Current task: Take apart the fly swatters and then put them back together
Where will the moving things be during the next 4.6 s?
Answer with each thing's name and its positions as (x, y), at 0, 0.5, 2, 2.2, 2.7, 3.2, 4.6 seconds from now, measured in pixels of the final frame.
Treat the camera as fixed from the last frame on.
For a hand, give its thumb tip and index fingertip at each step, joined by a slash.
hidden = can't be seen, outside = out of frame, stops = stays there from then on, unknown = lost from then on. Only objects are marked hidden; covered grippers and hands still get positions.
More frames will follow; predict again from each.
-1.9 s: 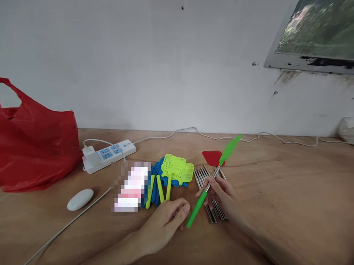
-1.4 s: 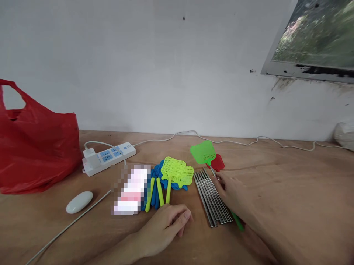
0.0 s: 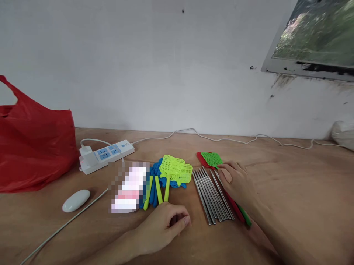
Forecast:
telescopic metal rod: hidden hidden hidden hidden hidden (219, 194) (197, 200)
left hand: (192, 219)/(188, 233) (188, 213)/(186, 225) (185, 220)/(182, 229) (183, 214)/(179, 223) (184, 219)/(181, 227) (184, 218)/(180, 227) (174, 198)/(172, 209)
right hand: (221, 171)/(217, 170) (210, 180)/(207, 181) (215, 179)/(216, 182) (217, 182)/(222, 187) (215, 182)/(219, 186) (217, 186)/(219, 190) (196, 201)/(197, 205)

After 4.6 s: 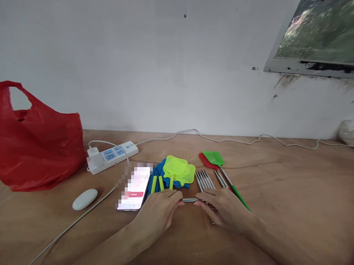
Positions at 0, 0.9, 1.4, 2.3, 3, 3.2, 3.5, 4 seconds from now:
telescopic metal rod: (200, 200) (215, 209) (216, 212) (214, 211) (203, 205) (203, 206) (206, 205) (206, 207)
left hand: (178, 198)/(176, 209) (182, 209)/(177, 220) (179, 215)/(172, 231) (169, 209)/(166, 224) (159, 206)/(152, 217) (156, 210)/(152, 217) (160, 209)/(160, 216) (176, 206)/(172, 219)
right hand: (199, 201)/(200, 205) (205, 211)/(202, 211) (208, 216)/(212, 222) (212, 212)/(218, 221) (233, 197)/(239, 209) (238, 197)/(244, 210) (239, 196)/(250, 212) (226, 204)/(223, 208)

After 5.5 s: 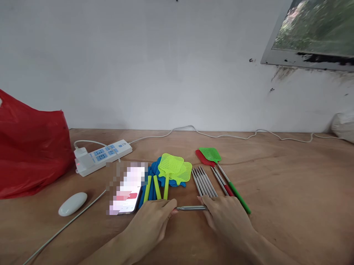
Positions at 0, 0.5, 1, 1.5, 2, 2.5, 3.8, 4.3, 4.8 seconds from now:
telescopic metal rod: (199, 208) (201, 175) (200, 172) (209, 170) (202, 176) (206, 178) (195, 186) (192, 191) (190, 186)
lime swatter handle: (166, 189) (166, 190) (166, 188) (176, 191) (186, 206) (180, 209) (179, 205) (175, 213) (175, 223)
left hand: (171, 210)/(169, 222) (173, 187)/(167, 189) (167, 190)/(161, 196) (172, 195)/(170, 199) (179, 211)/(185, 205) (177, 216)/(177, 219) (179, 208)/(180, 210) (182, 209)/(176, 217) (189, 214)/(180, 218)
right hand: (206, 203)/(204, 205) (202, 179)/(206, 185) (202, 176)/(203, 182) (207, 168)/(205, 171) (202, 174)/(197, 180) (211, 169)/(206, 173) (208, 171)/(202, 177) (201, 178)/(195, 183) (190, 193)/(187, 195)

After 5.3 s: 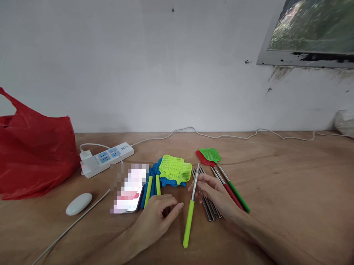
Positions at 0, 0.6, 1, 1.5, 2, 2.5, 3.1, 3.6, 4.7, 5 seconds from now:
telescopic metal rod: (195, 185) (202, 180) (204, 177) (206, 174) (207, 174) (207, 174) (198, 184) (192, 190) (195, 192) (196, 192)
lime swatter handle: (189, 224) (228, 214) (227, 210) (227, 209) (227, 208) (227, 209) (220, 202) (215, 196) hidden hidden
lime mesh swatter head: (182, 172) (181, 172) (180, 182) (178, 184) (181, 189) (182, 186) (163, 174) (160, 173) (161, 175) (161, 176)
left hand: (182, 203)/(173, 220) (177, 197)/(180, 180) (176, 199)/(184, 192) (172, 196)/(184, 191) (163, 177)/(160, 173) (175, 188)/(176, 185) (168, 182)/(168, 174) (170, 183)/(166, 171) (174, 187)/(169, 174) (174, 187)/(170, 176)
right hand: (194, 182)/(194, 186) (200, 173)/(194, 179) (201, 172)/(195, 177) (204, 169)/(198, 173) (205, 169)/(199, 172) (205, 169)/(198, 173) (199, 187)/(196, 192) (195, 193)/(191, 197) (194, 193)/(196, 203) (194, 195)/(192, 202)

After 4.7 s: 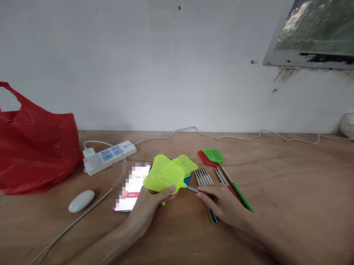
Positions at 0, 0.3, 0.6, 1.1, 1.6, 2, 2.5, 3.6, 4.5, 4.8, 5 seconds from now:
telescopic metal rod: (199, 192) (200, 192) (200, 193) (201, 190) (201, 191) (205, 184) (224, 170) (226, 174) stops
lime swatter handle: hidden hidden hidden hidden hidden (233, 218) (245, 202) hidden (239, 190) stops
lime mesh swatter head: (164, 174) (165, 175) (164, 176) (166, 173) (166, 176) (181, 156) (210, 149) (212, 156) stops
telescopic metal rod: hidden hidden hidden hidden hidden hidden (218, 194) (218, 195) (208, 181) (196, 189) (196, 197)
left hand: (177, 187)/(172, 173) (178, 187)/(173, 175) (179, 189)/(173, 177) (174, 183)/(174, 183) (173, 182)/(170, 191) (166, 174)/(168, 180) (186, 209)/(181, 219) (173, 197)/(177, 190) (175, 193)/(179, 183) (178, 196)/(181, 186) (181, 201)/(181, 204)
right hand: (198, 194)/(199, 204) (198, 195)/(195, 203) (197, 196)/(192, 195) (197, 190)/(202, 204) (197, 192)/(205, 205) (202, 181)/(199, 189) (221, 169)/(222, 174) (215, 182)/(215, 184) (212, 186)/(209, 184) (204, 191)/(198, 190) (198, 199)/(193, 198)

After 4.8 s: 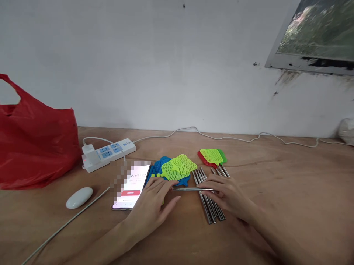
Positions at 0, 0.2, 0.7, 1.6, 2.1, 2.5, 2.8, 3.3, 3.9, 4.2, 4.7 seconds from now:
telescopic metal rod: (195, 189) (195, 197) (196, 203) (199, 206) (197, 197) (202, 203) (202, 207) (204, 207) (199, 204) stops
left hand: (177, 196)/(180, 185) (180, 200)/(179, 203) (177, 203)/(167, 217) (164, 205)/(156, 219) (155, 197)/(152, 207) (155, 206)/(151, 219) (168, 206)/(163, 219) (179, 207)/(172, 221) (178, 206)/(171, 219) (174, 203)/(169, 216) (174, 204)/(172, 216)
right hand: (203, 191)/(197, 189) (197, 199)/(192, 198) (197, 207)/(205, 210) (219, 209)/(228, 216) (232, 203)/(239, 212) (241, 204)/(245, 215) (234, 209)/(235, 216) (222, 209)/(223, 215) (212, 206)/(212, 209) (212, 205)/(212, 209) (207, 206)/(207, 209)

